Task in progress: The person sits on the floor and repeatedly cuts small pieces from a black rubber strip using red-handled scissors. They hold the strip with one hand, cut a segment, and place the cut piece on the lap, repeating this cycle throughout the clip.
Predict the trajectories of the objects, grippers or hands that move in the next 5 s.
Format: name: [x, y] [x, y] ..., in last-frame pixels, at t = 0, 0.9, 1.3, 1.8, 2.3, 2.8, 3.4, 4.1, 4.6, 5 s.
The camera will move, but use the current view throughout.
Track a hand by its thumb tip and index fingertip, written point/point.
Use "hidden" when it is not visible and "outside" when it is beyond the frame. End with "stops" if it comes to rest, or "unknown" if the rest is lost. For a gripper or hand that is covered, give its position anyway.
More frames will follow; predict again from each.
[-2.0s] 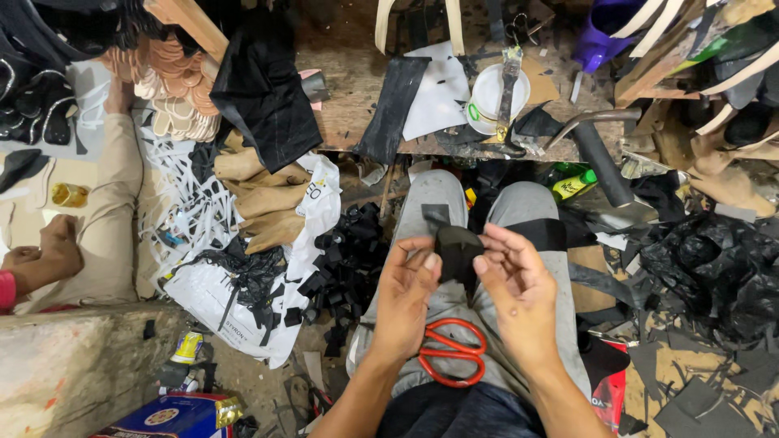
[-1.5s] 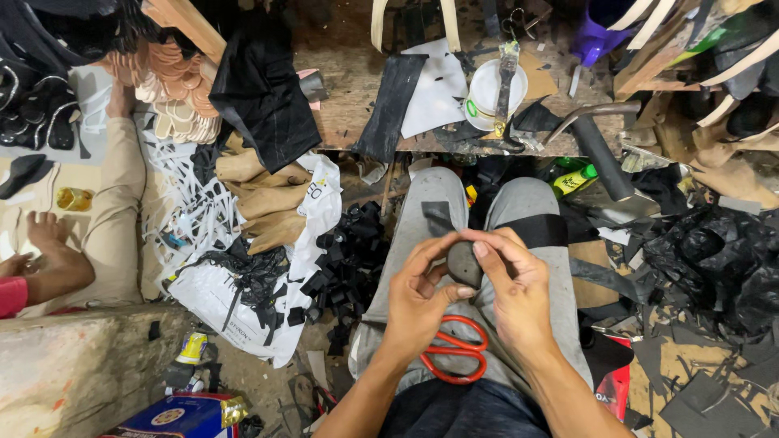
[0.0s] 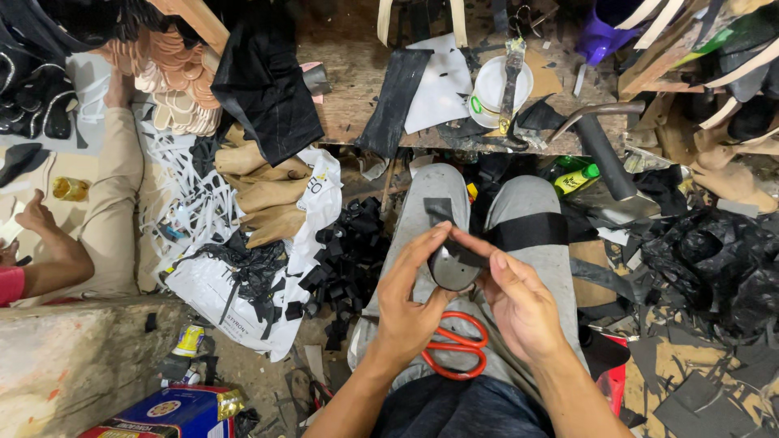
small black wrapped heel block: [455, 264] [380, 248] [375, 250] [383, 246] [368, 233] [411, 251] [445, 266] [448, 265] [448, 268] [456, 273]
red-handled scissors: [436, 339] [461, 300] [434, 303] [430, 278] [416, 311] [409, 339] stops
left hand: [456, 288]/[445, 232] [385, 263]/[363, 225] [384, 266]/[365, 229] [368, 256]/[373, 227] [363, 259]/[356, 207] [424, 277]/[394, 233] [459, 281]/[430, 243] [459, 287]/[437, 241] [466, 300]/[434, 250] [470, 297]/[440, 248]
right hand: [500, 257]/[463, 240] [456, 330]/[477, 292] [432, 339]/[456, 288] [433, 313]/[463, 255] [443, 333]/[442, 302] [435, 299]/[435, 273] [465, 250]/[441, 229] [472, 246]/[441, 237] [470, 245]/[447, 245] [470, 251]/[447, 244]

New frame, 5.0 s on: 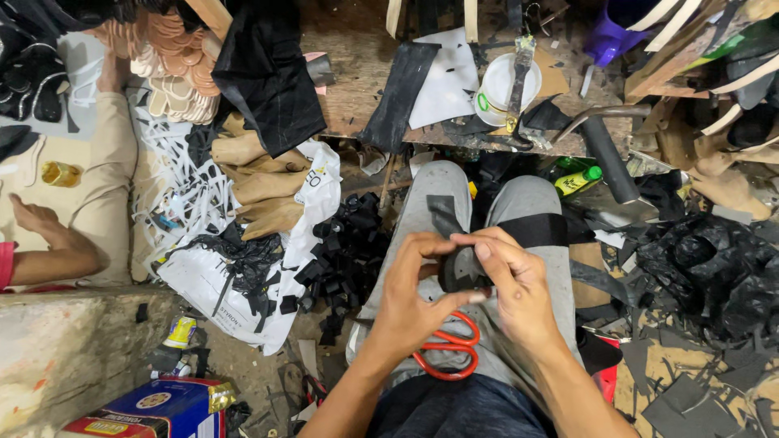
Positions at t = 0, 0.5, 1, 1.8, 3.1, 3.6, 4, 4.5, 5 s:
small black wrapped heel block: [464, 270] [456, 262] [438, 242] [452, 265] [429, 244] [426, 248] [442, 265] [438, 247] [380, 216]
left hand: [478, 295]/[449, 245] [474, 281]/[444, 240] [429, 244]/[429, 215] [430, 252]/[460, 252] [413, 247]/[416, 221] [412, 249]/[416, 220] [429, 266]/[434, 237] [435, 261]/[418, 233] [358, 225]/[371, 200]
right hand: [478, 248]/[454, 241] [474, 251]/[453, 226] [472, 261]/[464, 225] [472, 268]/[471, 245] [452, 277]/[460, 265] [450, 278]/[454, 264] [458, 296]/[470, 291] [460, 283]/[466, 256] [445, 306]/[448, 291]

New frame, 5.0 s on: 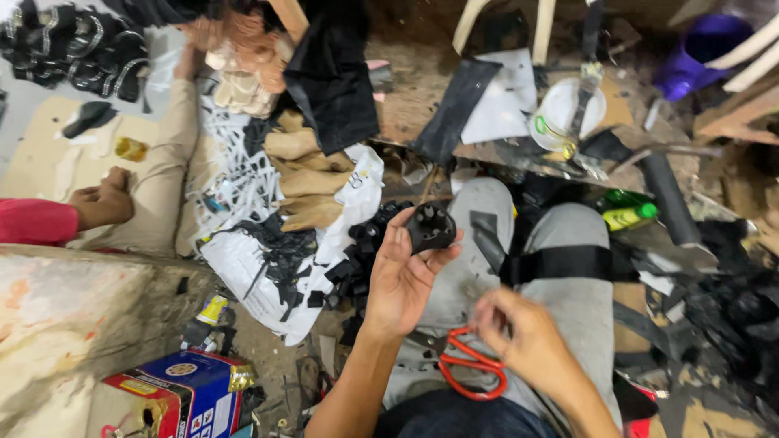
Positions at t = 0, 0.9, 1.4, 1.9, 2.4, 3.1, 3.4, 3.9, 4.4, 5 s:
small black wrapped heel block: [428, 227] [431, 257] [428, 248] [411, 239] [440, 257] [496, 294] [492, 293] [479, 300] [488, 288] [501, 266]
red-handled scissors: [444, 348] [492, 297] [501, 300] [488, 303] [445, 337] [457, 343] stops
left hand: [407, 234]/[421, 211] [419, 269]/[412, 234] [443, 271]/[414, 227] [423, 259]/[401, 223] [454, 282]/[436, 235] [508, 320]/[489, 277] [499, 325]/[487, 268] [474, 332]/[463, 278] [496, 319]/[487, 266] [508, 295]/[492, 245]
right hand: [479, 326]/[484, 312] [466, 333]/[506, 287] [475, 336]/[505, 286] [472, 330]/[493, 320] [463, 357]/[463, 324] [520, 277]/[489, 262] [516, 272]/[497, 255] [514, 273]/[491, 267] [509, 270]/[483, 258] [524, 248]/[490, 244]

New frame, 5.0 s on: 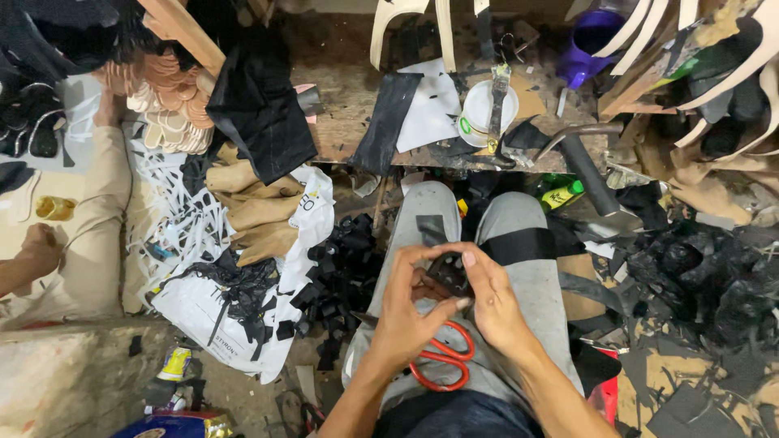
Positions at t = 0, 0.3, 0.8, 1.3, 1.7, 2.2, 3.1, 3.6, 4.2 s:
small black wrapped heel block: [449, 273] [455, 267] [451, 265] [444, 275] [438, 286] [436, 288] [430, 297] [426, 297] [432, 302]
left hand: [461, 300]/[437, 254] [466, 293]/[452, 243] [465, 282]/[439, 244] [463, 310]/[433, 245] [459, 300]/[442, 258] [442, 307]/[444, 263] [446, 317]/[440, 273] [452, 323]/[434, 273] [451, 330]/[442, 277]
right hand: [467, 252]/[436, 252] [475, 248]/[442, 245] [484, 248]/[442, 239] [475, 279]/[474, 249] [459, 291]/[464, 268] [457, 284]/[457, 268] [455, 291]/[462, 277] [455, 290]/[450, 269] [460, 295]/[459, 282]

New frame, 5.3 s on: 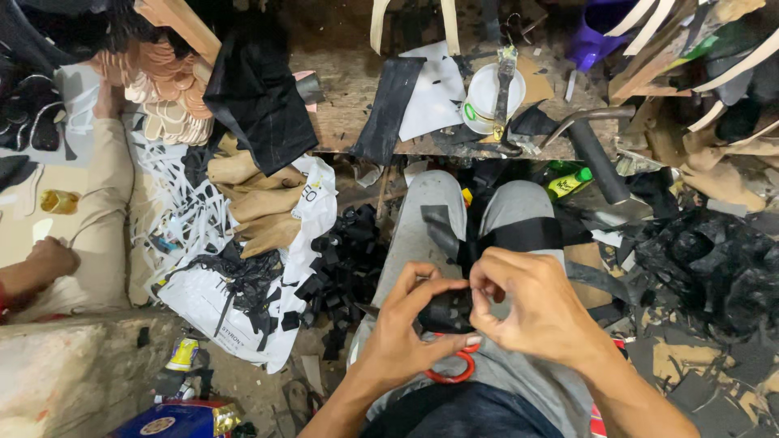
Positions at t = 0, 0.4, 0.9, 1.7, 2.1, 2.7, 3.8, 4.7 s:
small black wrapped heel block: [446, 309] [437, 297] [440, 305] [448, 311] [454, 295] [451, 274] [429, 242] [417, 238]
red-handled scissors: [433, 349] [433, 349] [433, 349] [433, 349] [433, 349] [433, 349] [433, 349] [434, 328]
left hand: [473, 347]/[463, 288] [464, 332]/[448, 266] [466, 342]/[454, 284] [451, 341]/[456, 285] [462, 323]/[453, 279] [468, 302]/[449, 259] [461, 263]/[426, 223] [427, 255]/[424, 208]
right hand: [481, 303]/[485, 290] [487, 284]/[485, 262] [475, 297]/[478, 281] [469, 294]/[439, 279] [482, 274]/[444, 270] [473, 262]/[444, 253] [491, 257]/[468, 234] [459, 349]/[453, 320]

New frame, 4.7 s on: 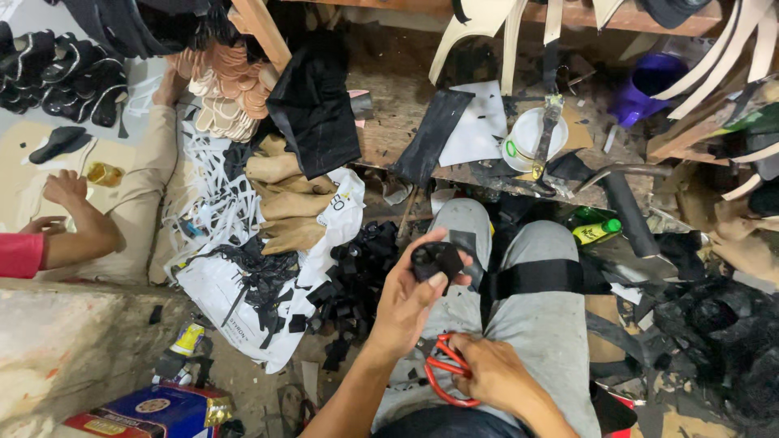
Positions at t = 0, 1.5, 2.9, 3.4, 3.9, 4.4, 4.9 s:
small black wrapped heel block: [436, 263] [423, 263] [471, 288] [466, 288] [475, 293] [471, 294] [459, 277]
left hand: [443, 279]/[446, 236] [421, 278]/[421, 238] [441, 275]/[465, 255] [437, 270]/[468, 263] [456, 282]/[475, 268] [460, 282]/[475, 262] [449, 273]/[461, 253]
right hand: [457, 378]/[455, 349] [456, 373]/[467, 341] [470, 297]/[470, 270] [469, 305]/[471, 271] [477, 292]/[480, 283] [485, 279]/[477, 275] [480, 295]/[478, 266]

